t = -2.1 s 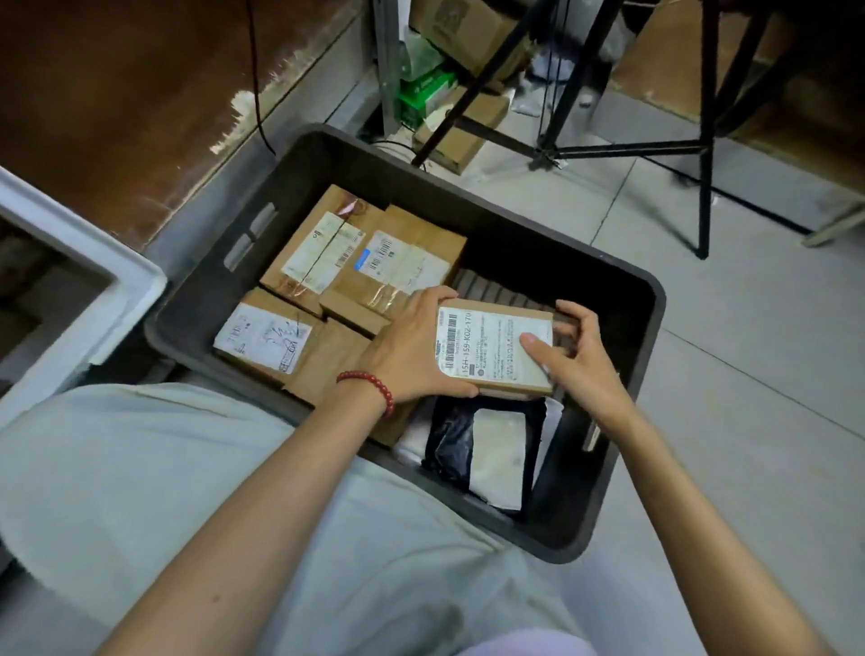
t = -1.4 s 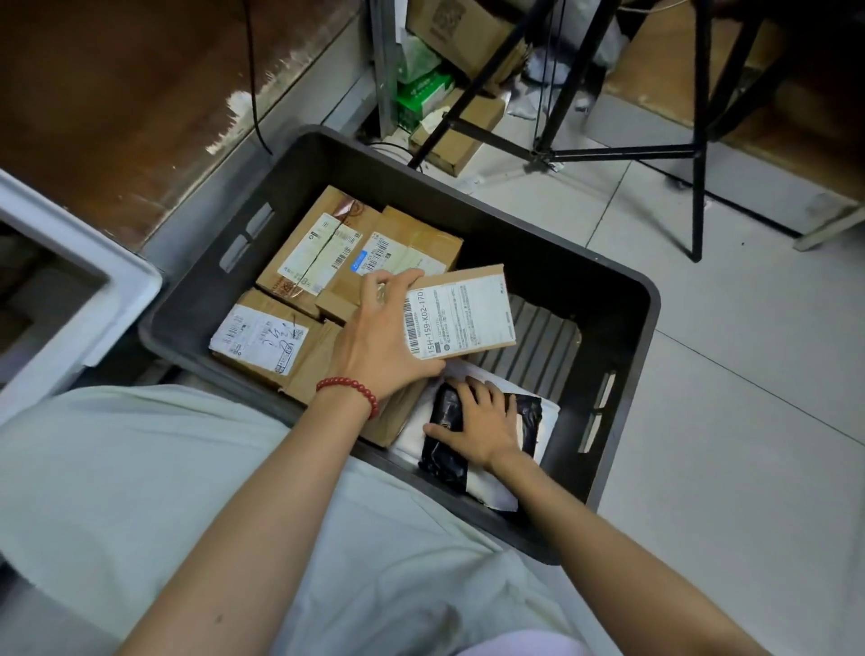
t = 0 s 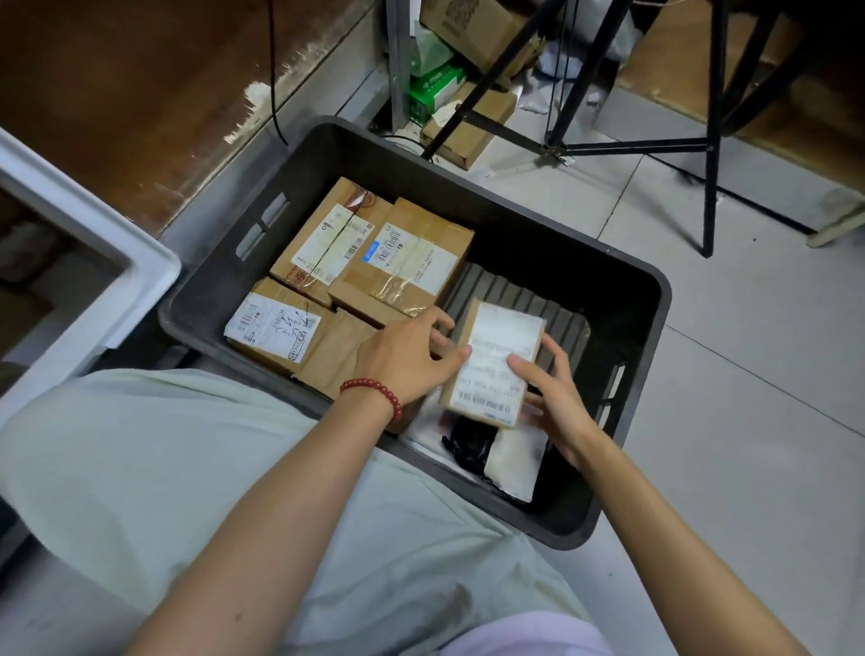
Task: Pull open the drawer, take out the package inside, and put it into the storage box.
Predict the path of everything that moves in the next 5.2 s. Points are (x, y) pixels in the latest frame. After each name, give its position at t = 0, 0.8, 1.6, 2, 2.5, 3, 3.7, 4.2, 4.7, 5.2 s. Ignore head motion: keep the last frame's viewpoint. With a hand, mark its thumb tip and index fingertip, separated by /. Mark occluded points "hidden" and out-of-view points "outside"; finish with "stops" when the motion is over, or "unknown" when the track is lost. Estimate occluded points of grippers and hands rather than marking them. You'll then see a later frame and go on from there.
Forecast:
small taped cardboard box with white label: (495, 363) (471, 414) (463, 417) (453, 413) stops
left hand: (470, 342)/(451, 323) (435, 333)/(438, 317) (431, 343)/(440, 333) (426, 333)/(434, 319) (402, 324)/(402, 298) outside outside outside outside outside
right hand: (509, 362)/(534, 333) (475, 410)/(514, 380) (438, 394)/(510, 385) (447, 407)/(492, 380) (443, 388)/(488, 346) (113, 246)/(143, 177) outside outside outside outside

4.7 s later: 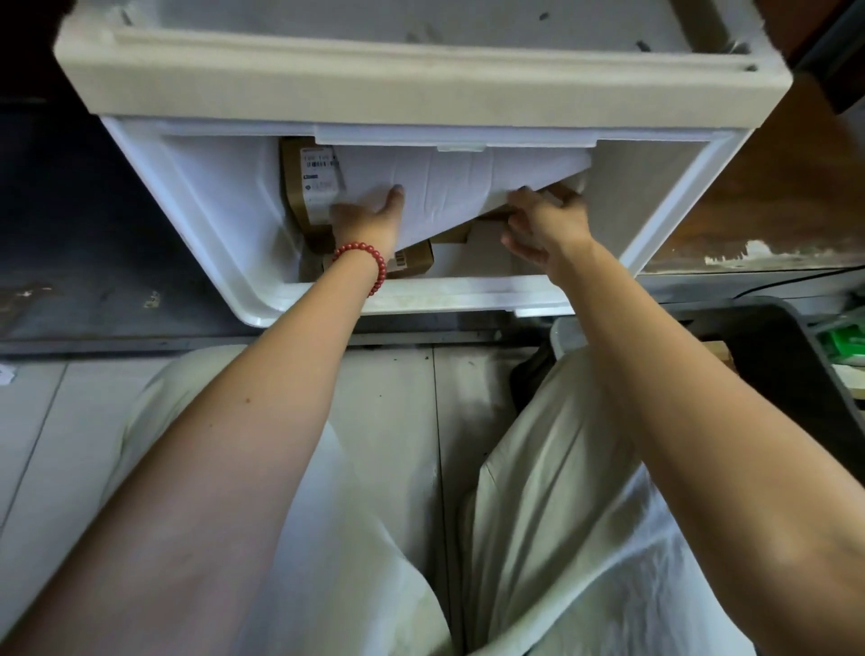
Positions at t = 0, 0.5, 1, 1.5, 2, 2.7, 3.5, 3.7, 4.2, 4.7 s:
white padded mailer: (446, 187) (444, 228) (365, 319) (365, 326) (371, 354) (563, 336) outside outside outside (813, 636)
left hand: (398, 181)/(349, 202) (370, 239)/(355, 248) (270, 367)/(248, 365) (113, 318)/(210, 319) (271, 390)/(228, 318) (470, 363)/(372, 274) (850, 544)/(863, 435) outside (851, 628)/outside (809, 568)/(835, 512)
right hand: (506, 197)/(526, 191) (564, 188)/(547, 216) (515, 303)/(501, 295) (532, 264)/(477, 296) (492, 342)/(492, 316) (683, 347)/(817, 272) outside outside outside outside

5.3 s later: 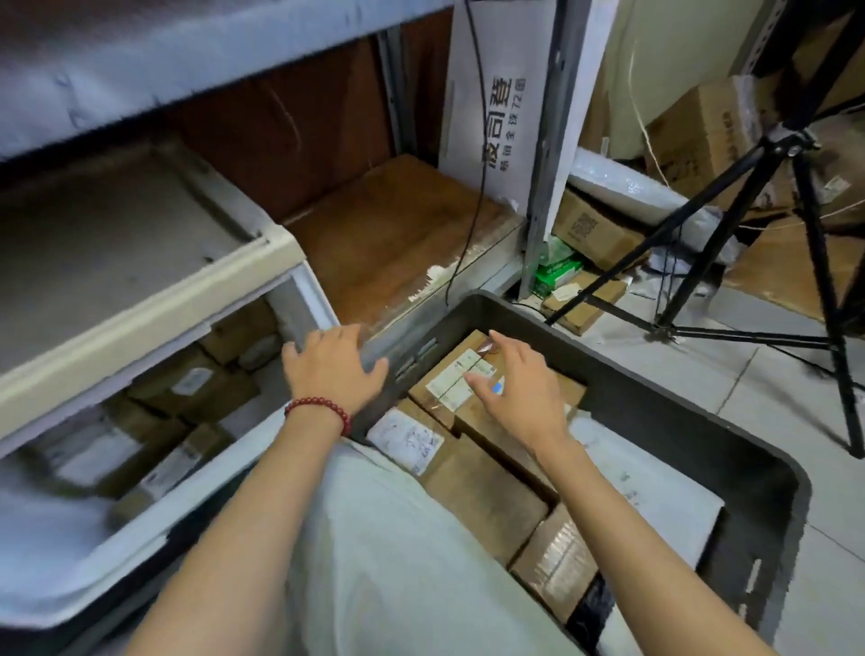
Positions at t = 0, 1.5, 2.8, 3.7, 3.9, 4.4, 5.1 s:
cardboard box with wraparound barcode label: (97, 449) (81, 449) (199, 567) (161, 581) (159, 592) (177, 455) (446, 346)
left hand: (387, 351)/(357, 322) (116, 476)/(31, 462) (170, 609)/(131, 612) (125, 627)/(97, 626) (107, 635)/(69, 635) (152, 487)/(86, 503) (431, 342)/(397, 316)
right hand: (466, 367)/(492, 325) (152, 468)/(155, 415) (243, 545)/(255, 516) (211, 592)/(192, 547) (207, 575)/(218, 532) (226, 443)/(239, 382) (476, 356)/(503, 309)

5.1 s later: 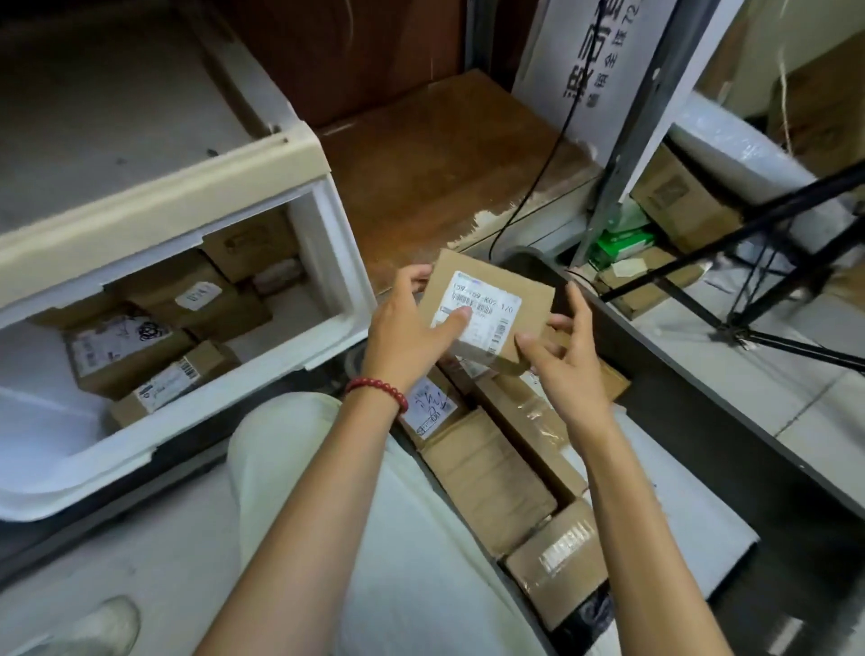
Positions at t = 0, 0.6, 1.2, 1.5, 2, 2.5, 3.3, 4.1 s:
cardboard box with wraparound barcode label: (487, 311) (425, 373) (411, 380) (401, 368) stops
flat cardboard box with red-marked label: (169, 385) (169, 385) (169, 385) (169, 385) (169, 385) (169, 385) (161, 372) (165, 479)
left hand: (469, 304)/(435, 265) (417, 376)/(402, 327) (418, 390)/(396, 353) (384, 326)/(369, 302) (119, 396)/(96, 379) (97, 430)/(62, 423) (143, 391)/(113, 383) (97, 527)/(53, 535)
right hand: (521, 330)/(565, 279) (447, 383)/(458, 367) (418, 400)/(447, 378) (409, 350)/(429, 319) (220, 330)/(245, 286) (175, 379)/(205, 338) (177, 360)/(205, 331) (204, 430)/(236, 413)

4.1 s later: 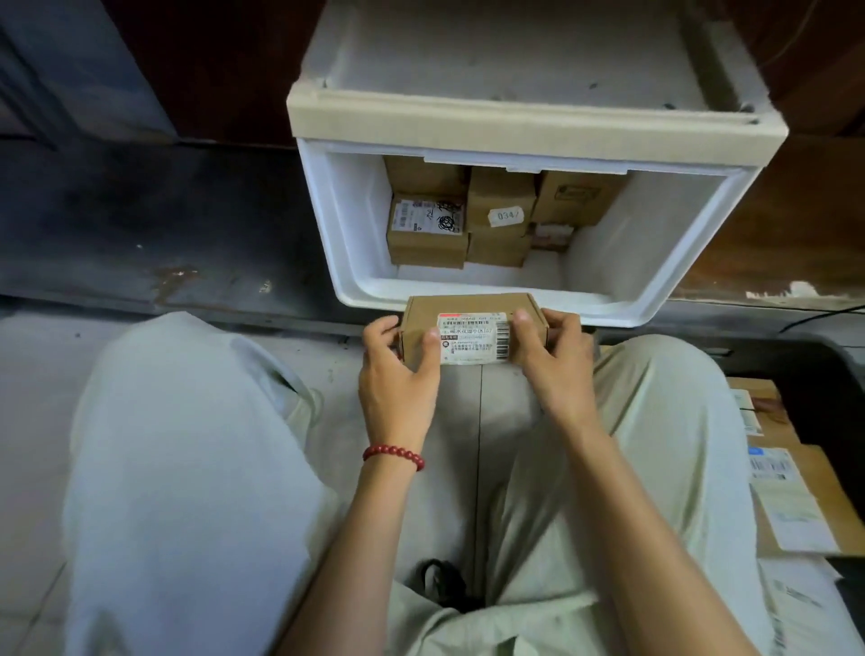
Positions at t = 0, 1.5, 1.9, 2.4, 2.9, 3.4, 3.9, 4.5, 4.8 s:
flat cardboard box with red-marked label: (473, 329) (463, 303) (452, 316) (444, 309) (558, 219) outside (800, 475) (703, 518) (687, 515)
left hand: (430, 330)/(398, 317) (431, 339)/(384, 308) (403, 330)/(378, 306) (414, 335)/(379, 325) (526, 252)/(456, 198) (864, 312)/outside (767, 447)/(777, 390) (684, 492)/(734, 458) (682, 489)/(721, 452)
right hand: (517, 312)/(531, 316) (494, 297)/(521, 270) (509, 298)/(507, 322) (512, 320)/(514, 318) (606, 251)/(639, 214) outside (798, 517)/outside (723, 564)/(750, 583) (710, 561)/(733, 572)

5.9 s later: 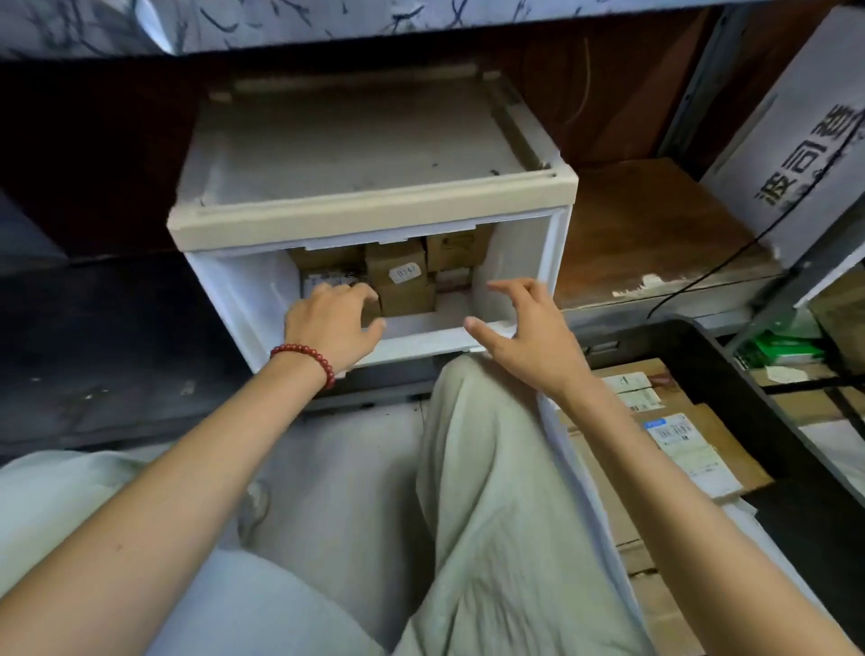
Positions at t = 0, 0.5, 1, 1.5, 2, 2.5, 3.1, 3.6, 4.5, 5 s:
dented cardboard box with 0342 sticker: (397, 265) (397, 265) (398, 268) (395, 270) (379, 284) (360, 342) (396, 347) (349, 360) (356, 353) (324, 357)
left hand: (383, 317)/(374, 295) (337, 324)/(322, 284) (375, 303)/(359, 250) (376, 295)/(365, 267) (382, 292)/(351, 279) (354, 351)/(330, 338) (388, 415)/(353, 362) (394, 411)/(316, 373) (391, 389)/(329, 352) (384, 389)/(294, 375)
right hand: (466, 318)/(485, 283) (390, 322)/(421, 275) (402, 293)/(428, 250) (396, 287)/(422, 251) (395, 282)/(411, 277) (394, 351)/(399, 342) (409, 419)/(425, 381) (420, 414)/(397, 374) (412, 375)/(396, 367) (386, 398)/(397, 364)

